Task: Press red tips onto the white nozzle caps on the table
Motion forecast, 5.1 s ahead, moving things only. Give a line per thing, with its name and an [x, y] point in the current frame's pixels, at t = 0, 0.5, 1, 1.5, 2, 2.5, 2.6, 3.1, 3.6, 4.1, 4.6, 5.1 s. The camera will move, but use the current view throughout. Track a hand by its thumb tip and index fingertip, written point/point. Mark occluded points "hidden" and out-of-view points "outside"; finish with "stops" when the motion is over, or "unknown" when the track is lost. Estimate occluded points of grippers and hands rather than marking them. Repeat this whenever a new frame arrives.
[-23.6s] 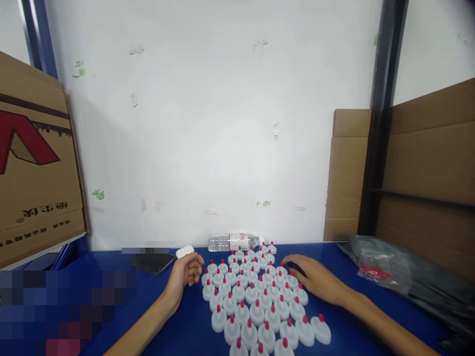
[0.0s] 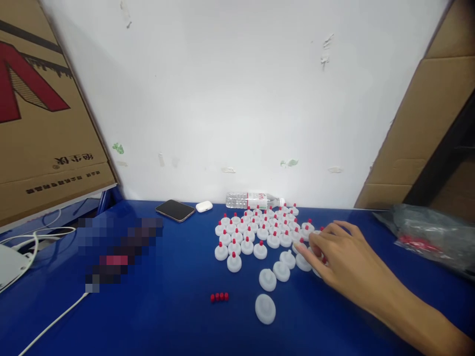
white nozzle cap: [304, 262] [304, 260] [295, 243] [285, 261] [300, 279] [300, 274] [297, 272] [301, 287] [302, 282] [302, 278] stops
small red tip: hidden hidden hidden hidden hidden hidden hidden hidden hidden [250, 266] [246, 278] [242, 291]
right hand: [299, 246]/[316, 259] [303, 248]/[305, 252] [310, 252]/[301, 241] [303, 273]/[287, 266] [304, 288]/[289, 278] [297, 282]/[291, 270] [297, 281]/[290, 267] [298, 292]/[289, 283] [308, 245]/[298, 243] [305, 243]/[307, 249] [302, 243]/[304, 255] [299, 250]/[292, 246]

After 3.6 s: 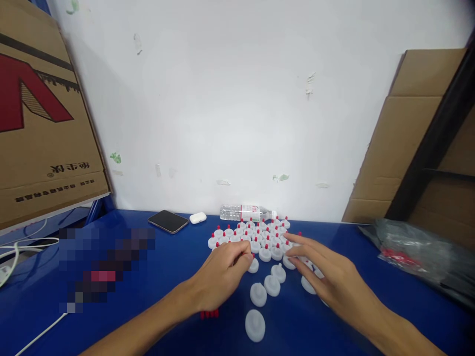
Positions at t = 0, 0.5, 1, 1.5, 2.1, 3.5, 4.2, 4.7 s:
white nozzle cap: [289, 261] [289, 261] [289, 261] [289, 262] [284, 296] [289, 268] [289, 268] hidden
white nozzle cap: hidden hidden hidden hidden [305, 263] hidden [302, 258] [288, 256]
small red tip: hidden [242, 280] [238, 293] [234, 307] [234, 307] [234, 307] [234, 307] hidden
small red tip: hidden hidden hidden hidden [272, 292] [227, 286] hidden hidden
left hand: [254, 254]/[243, 270] [244, 288]/[237, 291] [237, 312]/[230, 308] [245, 255]/[237, 268] [276, 301]/[266, 297] [221, 292]/[227, 292] [230, 303]/[232, 301] [265, 287]/[257, 283]
right hand: [297, 258]/[288, 256] [295, 256]/[297, 262] [292, 256]/[295, 268] [290, 264]/[284, 260] [283, 309]/[290, 317] [295, 255]/[290, 263] [306, 249]/[313, 260] [292, 265]/[285, 261]

